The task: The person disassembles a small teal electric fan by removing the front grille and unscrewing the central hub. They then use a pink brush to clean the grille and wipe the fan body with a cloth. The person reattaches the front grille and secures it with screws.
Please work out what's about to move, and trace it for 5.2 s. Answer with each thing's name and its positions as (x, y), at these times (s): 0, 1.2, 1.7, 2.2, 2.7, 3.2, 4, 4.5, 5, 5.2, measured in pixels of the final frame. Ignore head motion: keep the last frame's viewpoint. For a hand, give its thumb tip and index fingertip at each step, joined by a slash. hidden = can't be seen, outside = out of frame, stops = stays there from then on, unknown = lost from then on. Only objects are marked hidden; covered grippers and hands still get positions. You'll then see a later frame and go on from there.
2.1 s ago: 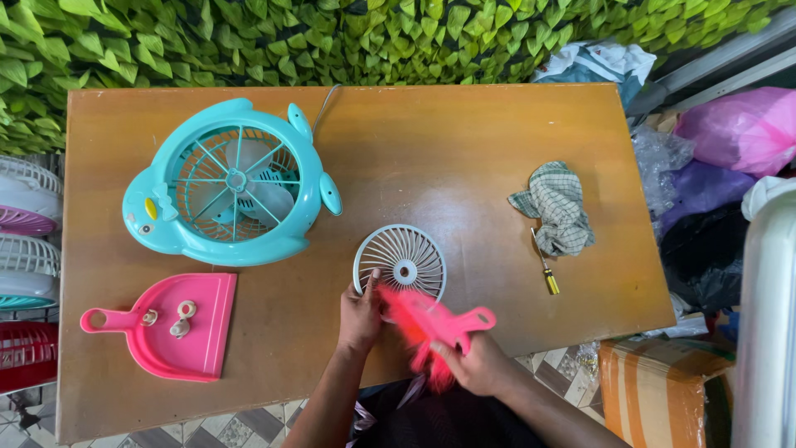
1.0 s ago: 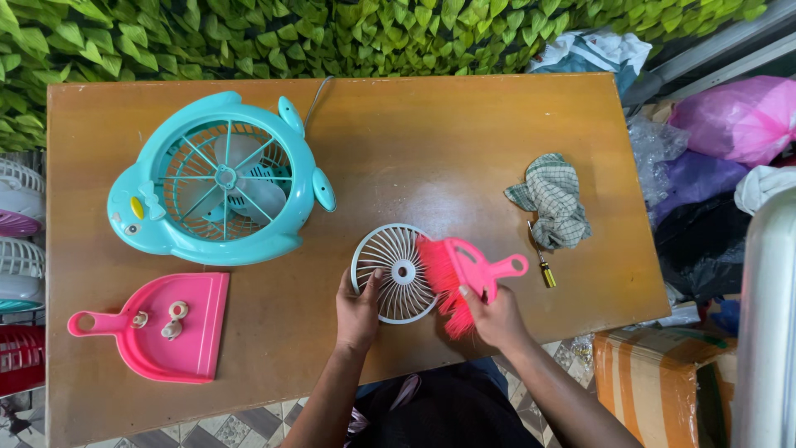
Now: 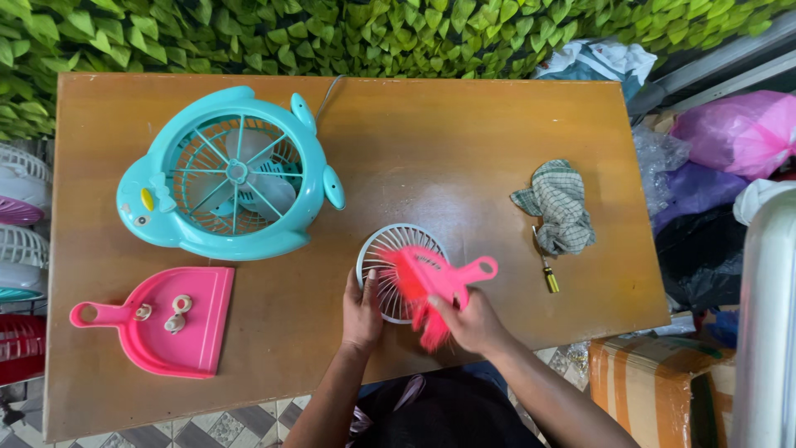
round white fan grille: (404, 273) (408, 274) (407, 271) (405, 271) (403, 264) (403, 268) (416, 257) (422, 265) (419, 273) (423, 276)
pink hand brush: (430, 283) (419, 293) (439, 250) (415, 286) (473, 289) (456, 261) (538, 264) (477, 277) (462, 252) (424, 280)
left hand: (372, 272)/(377, 263) (378, 273)/(383, 268) (373, 270)/(384, 276) (368, 269)/(378, 277) (363, 269)/(376, 272) (364, 270)/(376, 274) (394, 305)/(408, 273) (388, 260)/(371, 253) (384, 263)/(377, 249) (385, 266)/(379, 251)
right hand: (435, 287)/(437, 284) (434, 290)/(433, 285) (434, 274)/(438, 274) (426, 295)/(423, 296) (467, 305)/(466, 305) (451, 280)/(452, 284) (535, 276)/(532, 284) (479, 292)/(477, 290) (452, 277)/(454, 284) (430, 282)/(438, 281)

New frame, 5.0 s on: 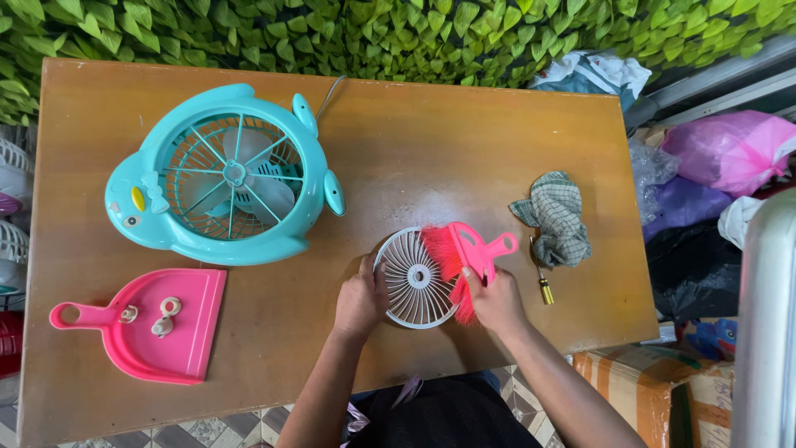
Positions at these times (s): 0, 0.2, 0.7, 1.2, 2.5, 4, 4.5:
round white fan grille: (419, 277) (423, 280) (423, 276) (415, 270) (414, 266) (405, 265) (413, 266)
pink hand brush: (464, 258) (425, 285) (423, 299) (453, 280) (446, 307) (412, 265) (413, 272)
left hand: (384, 266)/(378, 252) (385, 269)/(379, 254) (379, 272)/(374, 259) (377, 269)/(370, 255) (381, 262)/(370, 258) stops
right hand: (454, 283)/(455, 291) (432, 288)/(438, 287) (431, 295)/(429, 283) (450, 298)/(447, 292) (449, 304)/(450, 300) (418, 273)/(421, 268) (423, 272)/(419, 265)

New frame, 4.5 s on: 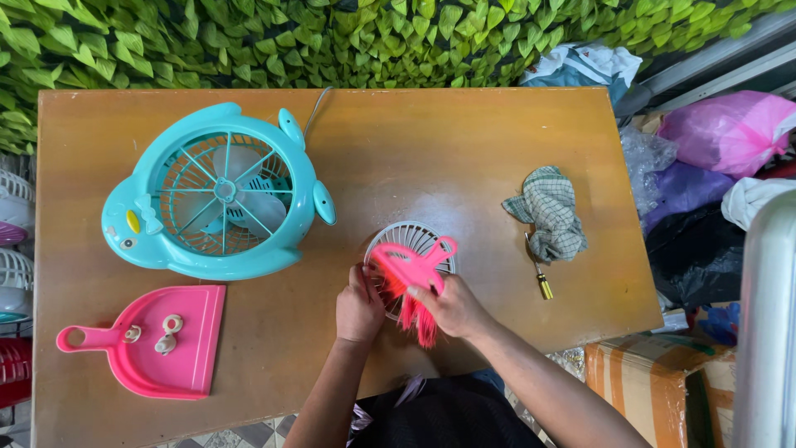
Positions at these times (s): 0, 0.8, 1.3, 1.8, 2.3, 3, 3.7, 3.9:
round white fan grille: (410, 270) (411, 274) (407, 244) (408, 253) (400, 282) (406, 290) (416, 299) (410, 298)
pink hand brush: (409, 275) (429, 246) (398, 293) (474, 300) (500, 306) (466, 261) (413, 284) (430, 265)
left hand: (368, 270)/(367, 271) (369, 270)/(373, 269) (357, 274)/(368, 259) (370, 264)/(373, 270) (384, 296)/(366, 291) (385, 296)/(378, 291) (388, 308)/(383, 284) (389, 301)/(381, 292)
right hand: (419, 275)/(416, 269) (428, 259)/(425, 266) (405, 312)/(408, 309) (486, 323)/(478, 311) (500, 319)/(494, 322) (465, 272)/(467, 269) (424, 285)/(422, 279) (431, 287)/(430, 284)

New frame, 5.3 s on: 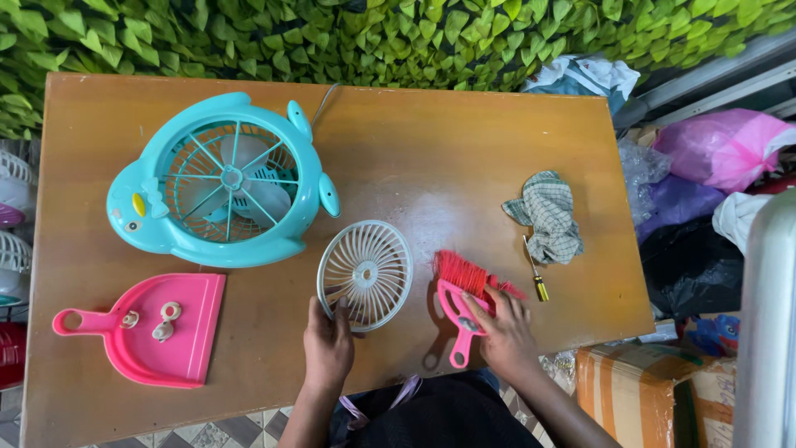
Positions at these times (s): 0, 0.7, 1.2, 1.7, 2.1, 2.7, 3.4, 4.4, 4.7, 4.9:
round white fan grille: (364, 275) (439, 196) (440, 182) (449, 166) stops
pink hand brush: (470, 296) (453, 290) (447, 292) (456, 284) (456, 284) (480, 245) (470, 255) stops
teal penguin-shaped electric fan: (225, 182) (225, 182) (225, 182) (225, 182) (225, 182) (225, 182) (217, 188) (317, 263) (324, 267) (326, 261)
left hand: (344, 303)/(342, 296) (443, 232)/(451, 203) (438, 230)/(441, 191) (374, 310)/(371, 286) (388, 308)/(372, 298) (328, 329)/(328, 319) (198, 241)/(197, 236) (308, 316)/(293, 307) (313, 319)/(298, 310) (300, 311)/(267, 306)
right hand: (487, 329)/(463, 291) (469, 325)/(469, 293) (461, 326)/(462, 294) (571, 259)/(578, 246) (521, 288)/(523, 262) (493, 300)/(487, 274) (476, 338)/(477, 320) (493, 307)/(490, 294) (417, 247)/(413, 223) (390, 241)/(389, 222)

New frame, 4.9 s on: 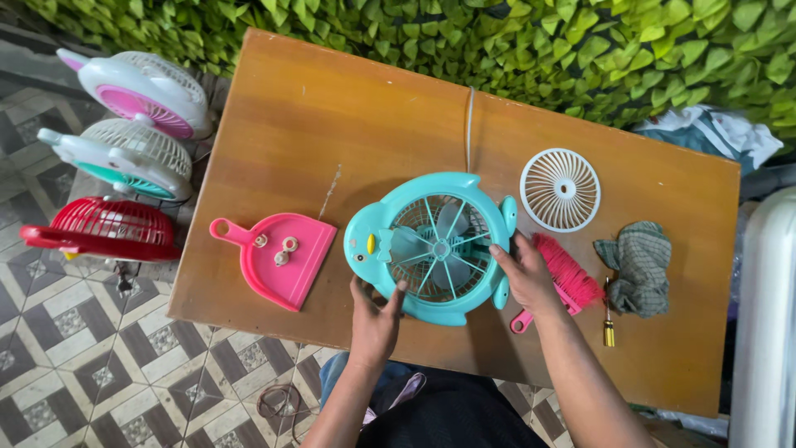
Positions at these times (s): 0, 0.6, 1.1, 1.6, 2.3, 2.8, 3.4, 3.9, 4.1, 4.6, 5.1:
teal penguin-shaped electric fan: (433, 249) (440, 256) (455, 242) (445, 260) (445, 242) (450, 239) (446, 241) (441, 230) stops
yellow-handled screwdriver: (608, 319) (608, 319) (608, 319) (608, 319) (608, 319) (614, 320) (603, 333) (601, 330) (541, 306) (534, 297) (526, 288)
left hand: (401, 285)/(370, 270) (374, 251)/(357, 242) (377, 268)/(360, 233) (369, 286)/(369, 255) (375, 288)/(375, 250) (384, 278)/(378, 269) (393, 279)/(394, 282) (388, 265)/(391, 268) (386, 270)/(388, 268) (391, 275)/(392, 269) (392, 274)/(393, 269)
right hand: (492, 248)/(493, 229) (500, 247)/(495, 225) (521, 268)/(542, 237) (510, 289)/(515, 268) (501, 271)/(498, 235) (607, 325)/(628, 321) (599, 334)/(608, 327) (609, 331)/(601, 325) (553, 311)/(548, 308) (541, 301)/(541, 297) (527, 291)/(527, 288)

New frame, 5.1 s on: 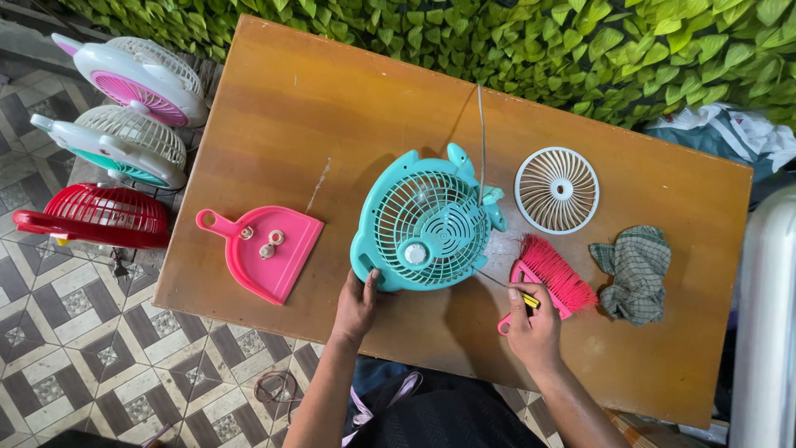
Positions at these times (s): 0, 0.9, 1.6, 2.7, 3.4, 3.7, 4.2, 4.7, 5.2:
yellow-handled screwdriver: (511, 290) (486, 266) stops
right hand: (512, 293)/(512, 290) (480, 258)/(492, 249) (489, 267)/(498, 251) (488, 279)/(487, 261) (485, 274)/(491, 253) (492, 273)/(497, 246) (485, 270)/(489, 247) (489, 266)/(498, 253) (486, 272)/(490, 255)

